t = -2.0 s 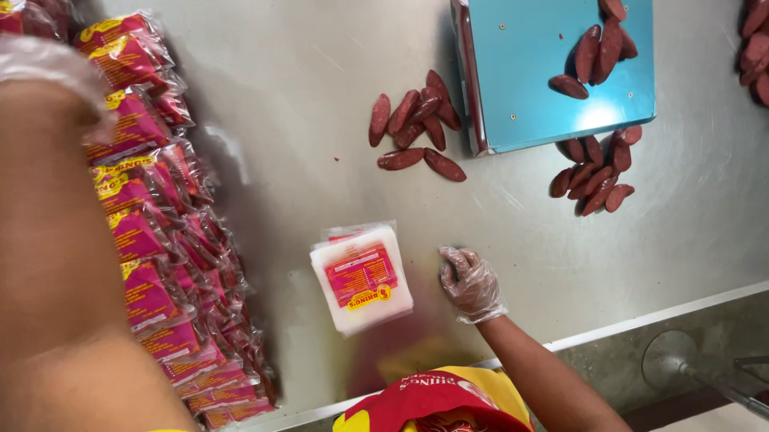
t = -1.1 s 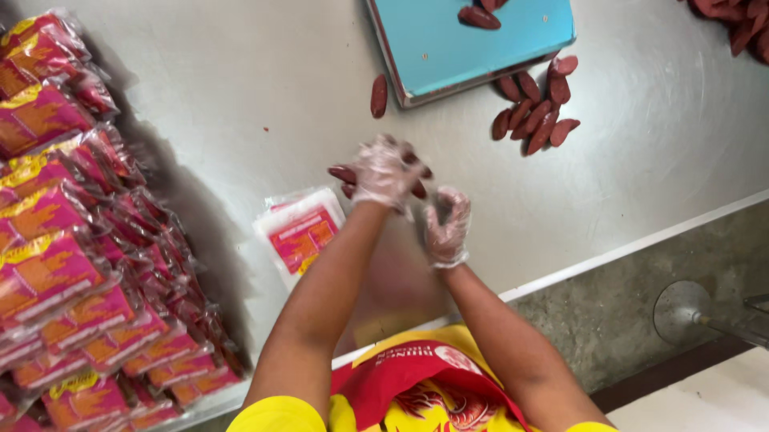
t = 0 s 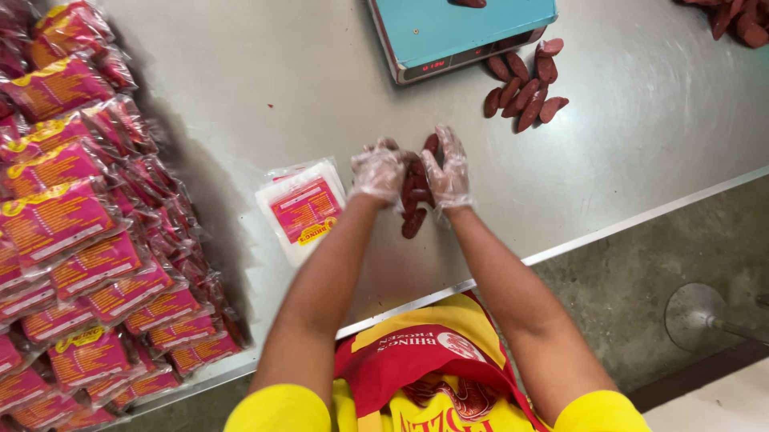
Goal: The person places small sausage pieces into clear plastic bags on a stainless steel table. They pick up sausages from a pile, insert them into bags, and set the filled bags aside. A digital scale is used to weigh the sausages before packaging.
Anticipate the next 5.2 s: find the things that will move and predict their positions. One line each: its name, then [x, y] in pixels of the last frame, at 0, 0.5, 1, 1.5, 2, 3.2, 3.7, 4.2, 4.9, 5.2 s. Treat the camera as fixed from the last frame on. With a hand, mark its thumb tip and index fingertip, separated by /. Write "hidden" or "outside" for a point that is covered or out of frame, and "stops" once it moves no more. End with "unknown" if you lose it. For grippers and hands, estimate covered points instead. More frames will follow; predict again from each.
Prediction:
clear plastic bag with pink label: [306, 214] [298, 214] [322, 228] [402, 258] [514, 223] [544, 190] [546, 197] [581, 168] [554, 200] [554, 198]
red sausage piece: [400, 107] [414, 153] [432, 210] [432, 210] [432, 210] [432, 210] [432, 210] [443, 206] [521, 244] hidden
left hand: [398, 192]/[412, 164] [323, 243]/[321, 242] [305, 226]/[301, 226] [407, 246]/[403, 244] [543, 244]/[527, 243] [536, 219]/[544, 201] [535, 219]/[540, 214] [461, 230]/[455, 208] [535, 260]/[531, 246] [534, 238]/[522, 237]
right hand: [423, 154]/[436, 130] [397, 214]/[394, 210] [345, 242]/[336, 223] [415, 252]/[396, 217] [527, 213]/[520, 191] [582, 209]/[585, 207] [564, 225]/[568, 220] [586, 198]/[583, 193] [554, 223]/[554, 208] [546, 231]/[543, 212]

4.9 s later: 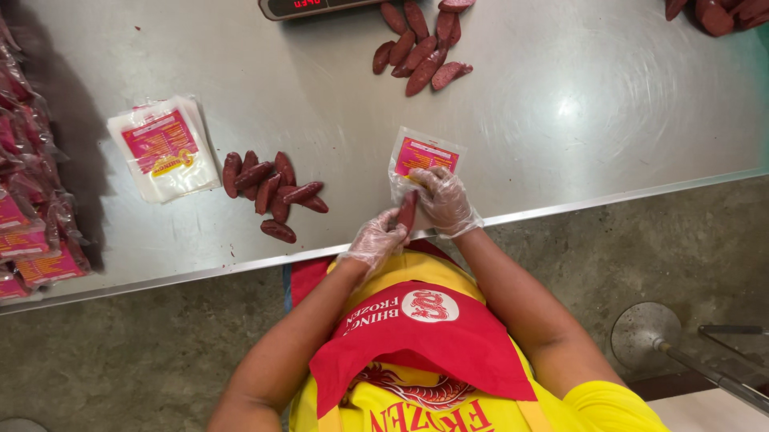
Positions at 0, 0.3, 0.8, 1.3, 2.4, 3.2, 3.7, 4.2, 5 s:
red sausage piece: [267, 193] [267, 193] [267, 193] [270, 186] [409, 219] hidden hidden hidden hidden
red sausage piece: [280, 205] [280, 205] [280, 205] [280, 205] [280, 205] [280, 205] [280, 205] [284, 194] [419, 206]
left hand: [405, 228]/[406, 214] [406, 204]/[394, 203] [394, 182]/[389, 170] [278, 195]/[263, 179] [409, 227]/[396, 219] [415, 199]/[402, 197] [387, 194]/[380, 188] [288, 203]/[276, 194] [417, 208]/[413, 207]
right hand: [415, 187]/[413, 171] [410, 196]/[402, 176] [418, 191]/[402, 172] [421, 185]/[417, 160] [421, 184]/[422, 159] [421, 197]/[413, 180] [429, 198]/[416, 177] [433, 196]/[415, 174] [440, 211]/[432, 180]

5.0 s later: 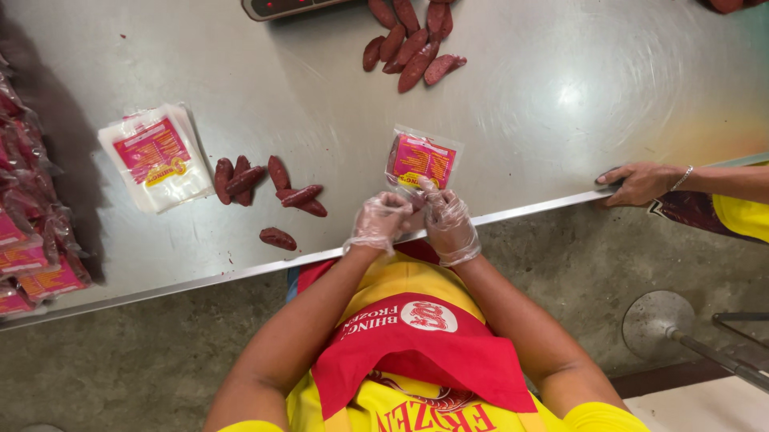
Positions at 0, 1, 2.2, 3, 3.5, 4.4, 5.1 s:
clear plastic bag with pink label: [422, 163] [416, 185] [427, 187] [441, 172] [419, 199] [419, 175] [409, 177]
red sausage piece: [302, 196] [297, 194] [415, 215] hidden hidden hidden hidden
red sausage piece: [310, 206] [310, 206] [310, 206] [310, 206] [318, 192] [397, 224] hidden
left hand: [411, 207]/[406, 205] [282, 201]/[285, 181] [421, 225]/[415, 221] [422, 211]/[419, 199] [338, 220]/[341, 195] [387, 234]/[376, 227] [337, 229]/[343, 215]
right hand: [433, 209]/[422, 178] [442, 192]/[433, 187] [426, 178]/[408, 168] [406, 198]/[390, 187] [422, 140]/[406, 138] [417, 204]/[413, 186] [405, 210]/[405, 190]

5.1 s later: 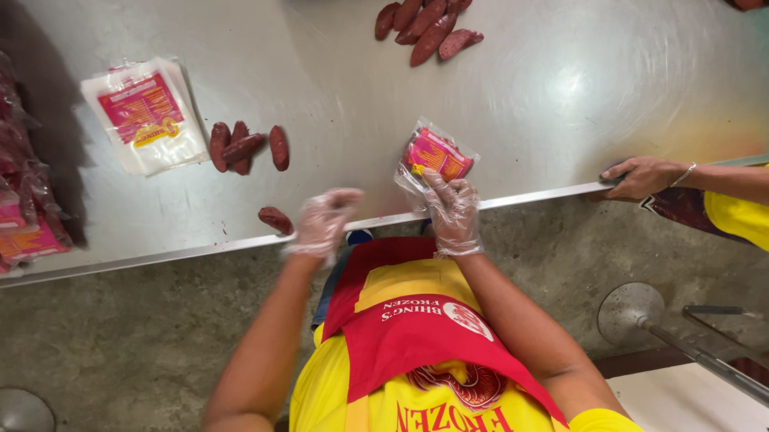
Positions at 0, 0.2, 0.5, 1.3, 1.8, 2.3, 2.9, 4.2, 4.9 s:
clear plastic bag with pink label: [435, 161] [437, 161] [448, 161] [446, 159] [441, 164] [444, 176] [444, 176] [463, 182] [457, 184]
red sausage piece: [275, 220] [285, 227] [312, 213] hidden hidden hidden hidden hidden hidden
red sausage piece: [243, 148] [243, 148] [243, 148] [243, 148] [243, 148] [256, 156] hidden hidden hidden
red sausage piece: [279, 148] [279, 148] [279, 148] [279, 148] [279, 148] [279, 148] [279, 148] [298, 149] [422, 232]
left hand: [353, 208]/[360, 194] [280, 238]/[298, 221] [304, 223]/[315, 207] [411, 186]/[403, 184] [351, 193]/[357, 174] [255, 162]/[255, 149] [433, 210]/[434, 200] [341, 177]/[335, 162] [416, 242]/[421, 227]
right hand: [426, 194]/[430, 174] [428, 190]/[430, 165] [433, 186]/[427, 164] [421, 203]/[414, 179] [422, 200]/[413, 180] [441, 208]/[454, 174] [439, 217]/[445, 194] [455, 216]/[456, 200] [452, 216]/[453, 198]

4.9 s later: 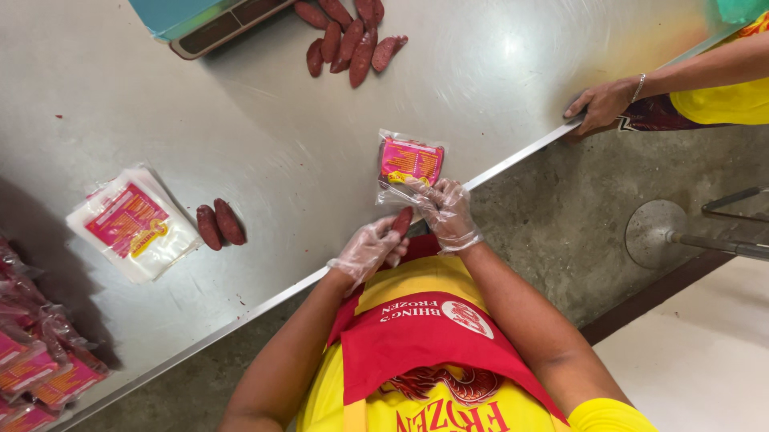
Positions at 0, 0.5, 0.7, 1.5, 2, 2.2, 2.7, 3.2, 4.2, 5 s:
clear plastic bag with pink label: [410, 167] [403, 168] [403, 166] [400, 161] [402, 160] [400, 161] [403, 161] [405, 170] [413, 180] [431, 177]
red sausage piece: [229, 222] [229, 222] [229, 222] [319, 210] hidden hidden hidden hidden hidden hidden
red sausage piece: [209, 227] [209, 227] [209, 227] [209, 227] [209, 227] [209, 227] [204, 216] [384, 221] hidden hidden
left hand: [397, 234]/[399, 219] [403, 193]/[406, 207] [344, 215]/[340, 211] [316, 221]/[314, 219] [391, 187]/[398, 188] [390, 194]/[398, 196] [215, 229]/[194, 212] [376, 230]/[381, 223] [399, 201]/[388, 173] [404, 175]/[414, 175]
right hand: [417, 198]/[410, 181] [408, 206]/[400, 189] [407, 207]/[403, 186] [403, 192]/[398, 174] [403, 200]/[394, 182] [404, 200]/[395, 182] [425, 195]/[410, 163] [413, 207]/[405, 189] [432, 213]/[436, 173] [456, 173]/[446, 156]

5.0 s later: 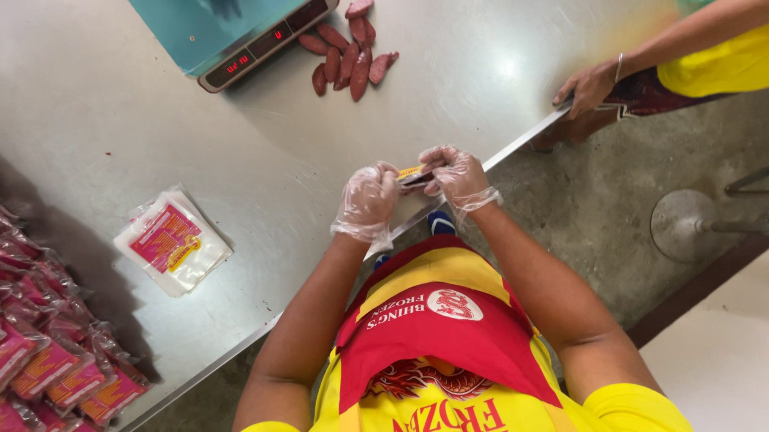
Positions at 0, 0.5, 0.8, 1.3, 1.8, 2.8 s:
clear plastic bag with pink label: [413, 178] [429, 168] [433, 152] [445, 189] [392, 176] [384, 194]
left hand: [387, 175]/[396, 176] [415, 154]/[419, 160] [410, 202]/[403, 218] [433, 172]/[444, 163] [352, 157]/[376, 149] [352, 197]/[339, 187]
right hand: [437, 173]/[426, 159] [461, 136]/[434, 135] [442, 125]/[417, 130] [418, 164]/[410, 196] [391, 152]/[390, 151] [391, 170]/[384, 163]

